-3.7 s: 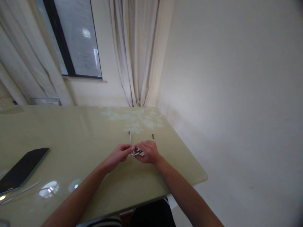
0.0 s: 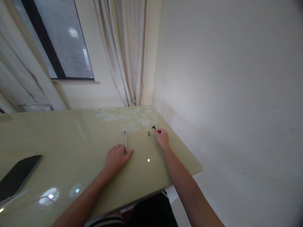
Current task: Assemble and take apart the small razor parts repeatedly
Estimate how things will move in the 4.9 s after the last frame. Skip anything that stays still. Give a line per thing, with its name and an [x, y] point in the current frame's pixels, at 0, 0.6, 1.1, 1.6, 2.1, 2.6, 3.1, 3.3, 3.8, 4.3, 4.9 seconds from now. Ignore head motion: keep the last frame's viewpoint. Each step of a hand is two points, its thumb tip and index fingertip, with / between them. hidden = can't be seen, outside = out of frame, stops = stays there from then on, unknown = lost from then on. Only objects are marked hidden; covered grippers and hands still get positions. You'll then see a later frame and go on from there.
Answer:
white toothbrush with dark bristles: [126, 141] [126, 141] [148, 132] [160, 124] [140, 127] [127, 134] [127, 134] [129, 133] [125, 136] [129, 133] [129, 133]
teal razor cartridge: [149, 134] [149, 134] [149, 134] [148, 134] [127, 141] [123, 138] [124, 141] [124, 138] [122, 139] [125, 138] [119, 134]
left hand: [132, 150]/[125, 154] [126, 148]/[123, 154] [143, 142]/[141, 148] [150, 137]/[149, 134] [128, 143]/[125, 140] [125, 140]/[122, 137] [127, 143]/[123, 139] [126, 139]/[123, 138] [122, 137]/[125, 140] [127, 141]/[124, 135] [120, 137]/[119, 132]
right hand: [155, 130]/[156, 132] [155, 130]/[156, 130] [145, 127]/[141, 136] [158, 124]/[155, 134] [139, 129]/[140, 138] [126, 138]/[128, 142] [125, 139]/[125, 142] [125, 136]/[126, 140] [125, 138]/[125, 140] [127, 138]/[129, 140] [131, 132]/[128, 135]

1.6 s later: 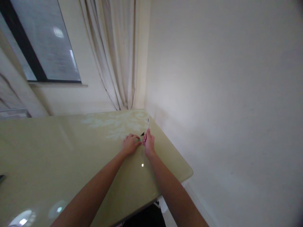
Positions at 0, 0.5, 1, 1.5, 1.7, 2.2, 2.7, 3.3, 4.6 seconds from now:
white toothbrush with dark bristles: [148, 131] [125, 136] [110, 144] [109, 145] [112, 143] [108, 146] [113, 143] [113, 143] [107, 152]
teal razor cartridge: [139, 139] [114, 149] [109, 147] [111, 149] [110, 146] [109, 148] [112, 146] [105, 142] [106, 144]
left hand: [141, 142]/[139, 139] [115, 151]/[112, 148] [112, 149]/[109, 145] [115, 151]/[110, 147] [113, 147]/[110, 145] [108, 145]/[112, 148] [114, 149]/[111, 142] [107, 145]/[106, 139] [108, 147]/[108, 140]
right hand: [149, 129]/[146, 139] [128, 135]/[129, 144] [113, 146]/[115, 150] [111, 147]/[112, 151] [112, 144]/[113, 147] [112, 146]/[112, 148] [114, 146]/[117, 148] [119, 139]/[116, 142] [118, 148]/[114, 152]

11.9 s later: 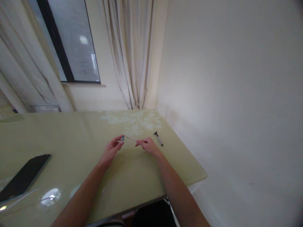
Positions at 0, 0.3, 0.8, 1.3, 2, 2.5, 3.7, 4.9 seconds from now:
white toothbrush with dark bristles: [135, 141] [135, 140] [132, 142] [129, 143] [133, 141] [135, 141] [134, 146] [151, 126]
left hand: [124, 141]/[124, 136] [125, 142]/[125, 137] [123, 143]/[124, 138] [123, 143]/[124, 138] [124, 143]/[124, 140] [124, 144]/[125, 140] [125, 147]/[126, 142] [128, 146]/[128, 140]
right hand: [135, 141]/[134, 146] [135, 141]/[134, 146] [133, 144]/[132, 149] [132, 145]/[131, 151] [135, 143]/[136, 149] [138, 144]/[137, 149] [137, 145]/[136, 153] [152, 130]/[150, 132]

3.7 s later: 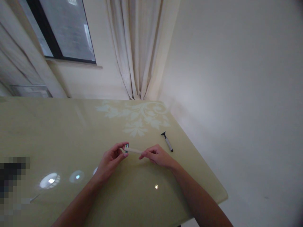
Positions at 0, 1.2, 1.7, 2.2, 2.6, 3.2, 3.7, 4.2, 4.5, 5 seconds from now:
white toothbrush with dark bristles: [139, 152] [161, 129] [171, 129] [173, 135] [174, 137] [176, 136] [179, 141] stops
teal razor cartridge: [126, 148] [131, 147] [155, 138] [153, 143] [152, 142] [153, 142] stops
left hand: [128, 152]/[128, 143] [131, 151]/[130, 142] [155, 141]/[155, 135] [153, 146]/[152, 140] [151, 144]/[151, 139] [152, 144]/[151, 140] [152, 143]/[151, 141] [143, 163]/[146, 167] [140, 166]/[135, 177] [148, 150]/[147, 142]
right hand: [143, 150]/[140, 157] [162, 133]/[158, 133] [172, 130]/[169, 134] [174, 136]/[172, 138] [175, 139]/[174, 138] [177, 139]/[176, 137] [159, 133]/[157, 135] [136, 160]/[129, 160] [135, 161]/[131, 164] [160, 136]/[160, 135]

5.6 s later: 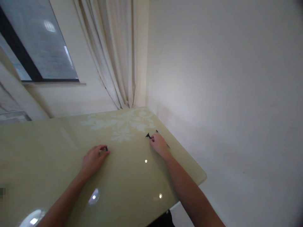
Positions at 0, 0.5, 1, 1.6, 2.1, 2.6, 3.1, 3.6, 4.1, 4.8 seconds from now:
black and silver razor handle: [151, 139] [110, 151] [103, 155] [102, 155] [102, 155] [102, 155] [102, 155] [102, 155] [102, 156] [126, 154]
white toothbrush with dark bristles: [163, 139] [163, 139] [163, 139] [162, 137] [121, 146] [121, 151] stops
teal razor cartridge: [107, 149] [89, 158] [87, 159] [86, 160] stops
black razor cartridge: [147, 135] [105, 143] [100, 146] [100, 146] [100, 146] [100, 146] [100, 146] [100, 146] [100, 147] [128, 143]
left hand: [108, 151]/[107, 148] [92, 160]/[92, 156] [90, 160]/[89, 156] [88, 162]/[87, 158] [88, 162]/[87, 158] [87, 162]/[86, 159] [82, 154]/[81, 157] [100, 155]/[99, 161] [109, 159]/[101, 170] [125, 166]/[124, 170]
right hand: [151, 140]/[150, 139] [109, 151]/[112, 150] [103, 152]/[110, 149] [165, 138]/[164, 136] [125, 147]/[122, 145] [119, 151]/[119, 148] [126, 147]/[125, 148] [128, 152]/[127, 152] [127, 154]/[126, 155] [125, 147]/[121, 157]

